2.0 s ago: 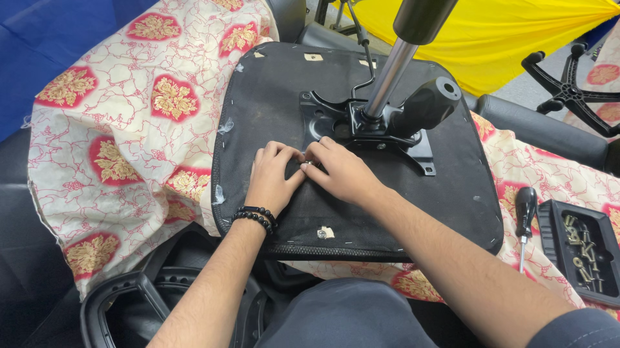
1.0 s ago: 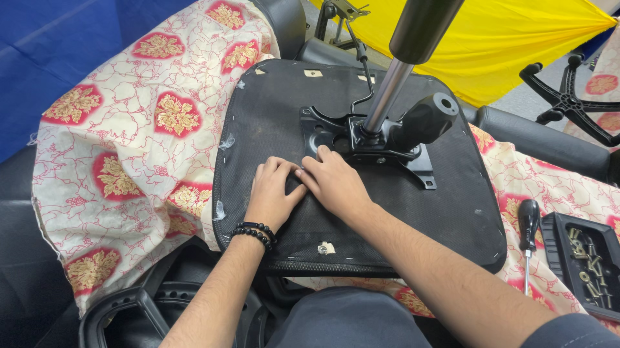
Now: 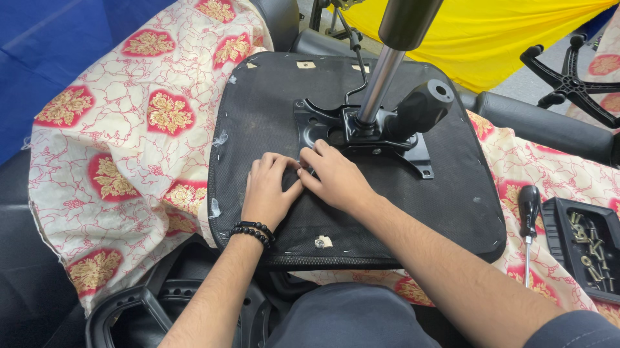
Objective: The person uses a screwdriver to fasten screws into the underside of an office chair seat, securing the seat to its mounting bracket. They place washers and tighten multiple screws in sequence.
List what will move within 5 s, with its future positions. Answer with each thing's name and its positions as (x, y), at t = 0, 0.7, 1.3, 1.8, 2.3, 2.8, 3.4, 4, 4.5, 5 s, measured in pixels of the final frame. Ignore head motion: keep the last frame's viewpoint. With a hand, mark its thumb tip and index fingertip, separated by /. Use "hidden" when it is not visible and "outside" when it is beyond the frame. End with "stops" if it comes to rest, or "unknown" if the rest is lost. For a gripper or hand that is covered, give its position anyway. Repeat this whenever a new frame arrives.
short black-handled screwdriver: hidden hidden hidden (495, 262) (539, 193) (429, 130) (348, 118) (325, 116) (320, 121) (319, 115)
left hand: (302, 182)/(295, 167) (305, 174)/(303, 169) (303, 174)/(302, 169) (305, 178)/(301, 171) (299, 177)/(305, 170) (299, 175)/(298, 165) (305, 177)/(308, 165) (308, 176)/(305, 165) (312, 169)/(305, 162) (314, 170)/(307, 164)
right hand: (300, 174)/(309, 167) (512, 184)/(513, 188) (512, 232)/(530, 231) (490, 237)/(491, 231) (516, 200)/(517, 203) (416, 140)/(406, 153) (327, 134)/(331, 128) (310, 139)/(313, 129) (297, 139)/(302, 125) (300, 132)/(308, 108)

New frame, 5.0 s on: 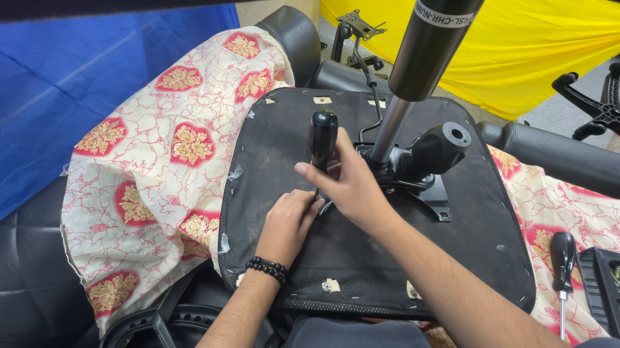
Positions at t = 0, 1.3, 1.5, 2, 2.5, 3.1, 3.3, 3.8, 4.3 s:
short black-handled screwdriver: (322, 155) (339, 157) (330, 153) (324, 157) (331, 165) (325, 157) (320, 160) (329, 164) (331, 164)
right hand: (303, 171)/(313, 146) (316, 177)/(326, 159) (309, 171)/(316, 160) (314, 184)/(311, 165) (307, 187)/(316, 166) (317, 183)/(315, 157) (310, 182)/(316, 155) stops

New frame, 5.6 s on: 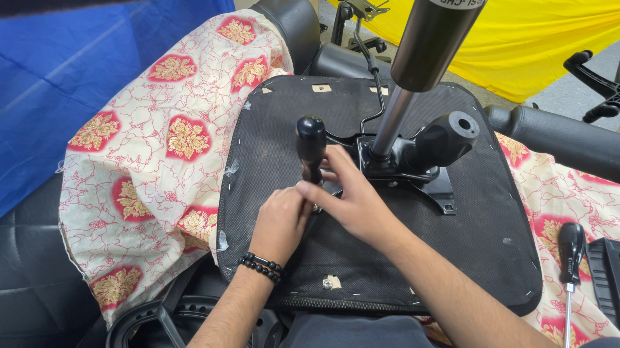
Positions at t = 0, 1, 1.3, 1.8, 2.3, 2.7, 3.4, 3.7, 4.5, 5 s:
short black-handled screwdriver: (311, 159) (328, 162) (328, 160) (310, 164) (319, 162) (320, 165) (336, 173) (336, 189) (306, 226) (380, 233)
left hand: (311, 199)/(307, 191) (318, 200)/(314, 194) (318, 199)/(314, 192) (315, 199)/(310, 194) (316, 197)/(309, 187) (315, 201)/(308, 198) (319, 200)/(315, 195) (318, 197)/(312, 195) (314, 196)/(310, 196) (325, 197)/(325, 174)
right hand: (304, 187)/(304, 155) (313, 184)/(310, 158) (316, 182)/(310, 152) (309, 182)/(306, 150) (306, 180)/(307, 157) (301, 182)/(309, 162) (311, 183)/(318, 157) (309, 183)/(315, 161) (301, 186)/(311, 159) (385, 174)/(393, 167)

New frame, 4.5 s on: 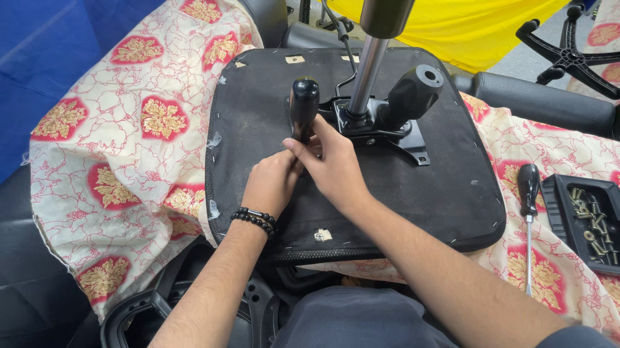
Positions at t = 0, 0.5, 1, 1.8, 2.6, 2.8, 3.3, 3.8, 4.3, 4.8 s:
short black-handled screwdriver: (302, 122) (374, 99) (472, 144) (523, 193) (528, 188) stops
small metal washer: hidden hidden hidden hidden outside outside outside outside outside (603, 221)
left hand: (300, 160)/(297, 160) (312, 159)/(309, 138) (333, 132)/(331, 123) (397, 145)/(380, 109) (408, 180)/(405, 149) (405, 182)/(395, 153) (409, 178)/(398, 155) (412, 177)/(403, 153) (517, 211)/(519, 206) (538, 233)/(542, 221)
right hand: (288, 145)/(295, 120) (365, 124)/(371, 118) (467, 151)/(472, 153) (486, 186)/(485, 199) (476, 191)/(486, 182) (475, 182)/(483, 169) (426, 194)/(428, 167) (463, 180)/(463, 165) (559, 218)/(563, 213) (542, 230)/(554, 228)

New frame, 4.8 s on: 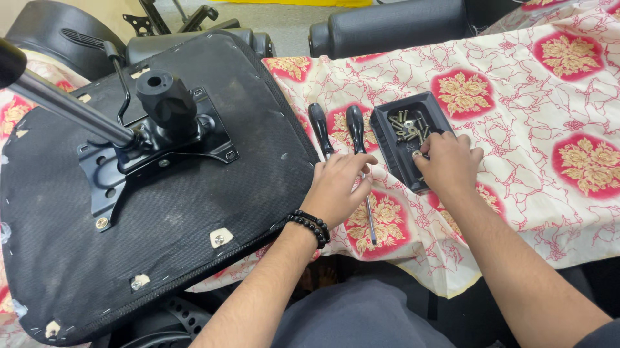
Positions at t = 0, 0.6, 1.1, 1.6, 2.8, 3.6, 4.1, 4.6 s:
small metal washer: (383, 156) (347, 145) (283, 153) (217, 167) (218, 157) (224, 153) hidden hidden
brass screw: hidden hidden hidden (410, 139) (237, 145) (233, 151) (228, 153) (225, 155)
left hand: (370, 179)/(373, 165) (344, 144)/(343, 146) (280, 149)/(282, 151) (222, 162)/(223, 159) (234, 157)/(227, 151) stops
right hand: (416, 160)/(427, 153) (351, 150)/(351, 140) (422, 145)/(421, 132) (413, 143)/(418, 138) (242, 139)/(243, 133) (239, 149)/(239, 141) (231, 155)/(227, 147) (229, 150)/(234, 145)

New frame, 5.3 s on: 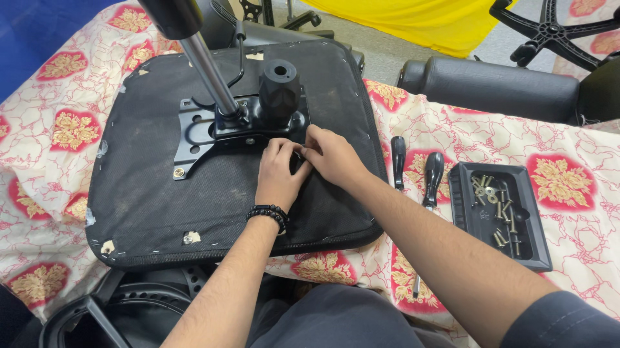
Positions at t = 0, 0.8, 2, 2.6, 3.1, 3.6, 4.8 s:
short black-handled screwdriver: (398, 175) (398, 175) (405, 181) (405, 116) (327, 104) (325, 105) (311, 104)
right hand: (301, 150)/(312, 147) (412, 137)/(408, 137) (400, 183)/(404, 183) (380, 121)/(393, 107) (315, 125)/(323, 105) (317, 127)/(320, 106) (307, 123)/(308, 102)

